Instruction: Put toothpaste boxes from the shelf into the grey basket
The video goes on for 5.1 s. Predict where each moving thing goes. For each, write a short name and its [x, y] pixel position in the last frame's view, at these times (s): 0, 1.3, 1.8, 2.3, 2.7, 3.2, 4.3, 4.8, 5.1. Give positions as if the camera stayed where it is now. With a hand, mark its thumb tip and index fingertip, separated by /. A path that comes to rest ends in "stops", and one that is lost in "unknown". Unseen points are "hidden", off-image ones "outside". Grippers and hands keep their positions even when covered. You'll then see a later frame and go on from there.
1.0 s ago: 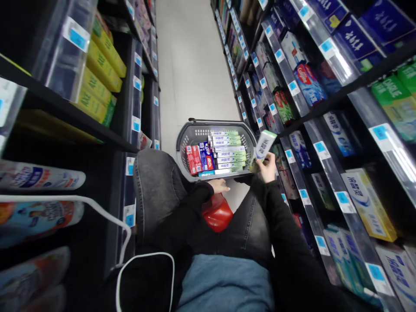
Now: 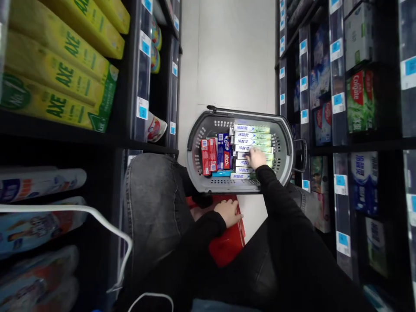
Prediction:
white and green toothpaste box: [378, 245] [372, 240] [411, 295] outside outside [288, 211] [254, 151] [255, 144] [254, 143]
left hand: [242, 216]/[237, 204] [235, 206]/[229, 194] [236, 207]/[231, 194] [236, 206]/[231, 194] [236, 206]/[231, 194] [237, 212]/[232, 199] [236, 213]/[231, 203] stops
right hand: [246, 159]/[249, 154] [372, 253]/[385, 251] unknown

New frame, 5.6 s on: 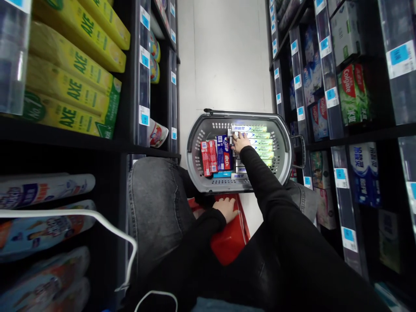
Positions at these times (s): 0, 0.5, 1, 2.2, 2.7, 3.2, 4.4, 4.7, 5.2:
white and green toothpaste box: hidden hidden hidden hidden hidden hidden outside outside [287, 265]
left hand: [238, 211]/[234, 202] [238, 211]/[233, 201] [228, 217]/[227, 209] [187, 214]/[172, 195] [184, 212]/[171, 193] [184, 218]/[173, 197] [197, 224]/[186, 202] outside/[273, 252] [265, 299]/[247, 267]
right hand: [231, 146]/[232, 138] [248, 173]/[247, 167] [288, 224]/[291, 210] unknown

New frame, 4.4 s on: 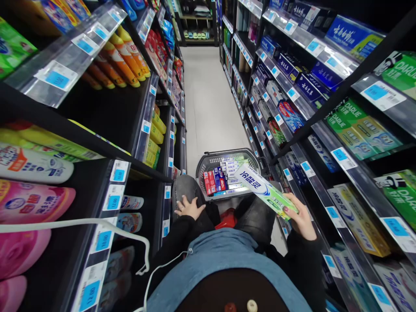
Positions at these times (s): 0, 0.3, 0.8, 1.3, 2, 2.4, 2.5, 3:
white and green toothpaste box: [268, 192] [257, 197] [238, 199] [268, 204] outside [294, 248] [266, 220] [249, 181]
left hand: [203, 203]/[197, 195] [219, 190]/[227, 186] [224, 198]/[220, 197] [240, 198]/[247, 198] [281, 270]/[264, 254] [253, 236]/[250, 217] [240, 208]/[244, 208] [244, 183]/[241, 179]
right hand: [284, 207]/[280, 196] [274, 211]/[272, 200] [254, 202]/[260, 192] [262, 223]/[272, 216] [269, 232]/[282, 224] [276, 236]/[286, 230] [274, 235]/[284, 228] [277, 236]/[286, 232]

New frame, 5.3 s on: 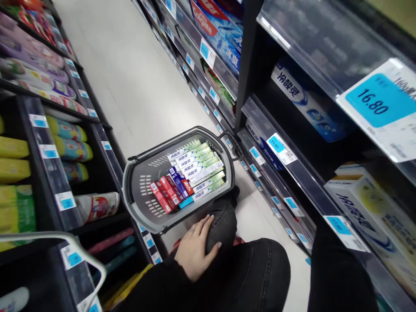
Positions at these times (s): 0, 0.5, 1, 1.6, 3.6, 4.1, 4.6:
white and green toothpaste box: [209, 183] [209, 183] [209, 182] [199, 191] [210, 196] stops
left hand: [216, 241]/[214, 217] [201, 184]/[199, 174] [197, 178]/[196, 176] [192, 198]/[184, 193] [217, 270]/[219, 240] [218, 264]/[218, 236] [216, 267]/[218, 237]

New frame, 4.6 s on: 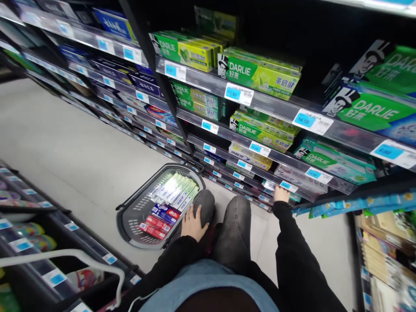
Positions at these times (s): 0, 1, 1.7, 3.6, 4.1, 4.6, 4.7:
teal and white toothpaste box: [278, 189] [245, 257] outside hidden [189, 199] stops
left hand: [204, 222]/[199, 206] [195, 282]/[195, 249] [161, 309]/[150, 283] unknown
right hand: [272, 191]/[272, 187] [294, 267]/[291, 234] outside [274, 188]/[279, 186] [273, 185]/[276, 183] unknown

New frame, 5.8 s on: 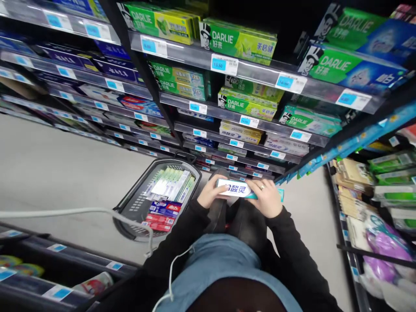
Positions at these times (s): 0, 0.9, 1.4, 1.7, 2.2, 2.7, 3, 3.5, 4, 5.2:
teal and white toothpaste box: [249, 190] [240, 225] [274, 211] [265, 205] [265, 215] [265, 214] [259, 209] [254, 204] [194, 194] [183, 190]
left hand: [230, 185]/[227, 179] [207, 271]/[196, 217] [233, 220]/[232, 182] [227, 204]/[223, 181] [231, 207]/[221, 191] [233, 212]/[225, 192] [252, 229]/[257, 203] [240, 218]/[241, 192] [176, 208]/[181, 206] [184, 196]/[178, 199]
right hand: [247, 194]/[246, 180] [292, 218]/[274, 207] [312, 233]/[313, 206] [291, 231]/[306, 208] [291, 236]/[309, 217] [291, 232]/[305, 212] [272, 213]/[271, 194] [275, 213]/[273, 198] [243, 192]/[245, 186] [252, 181]/[257, 178]

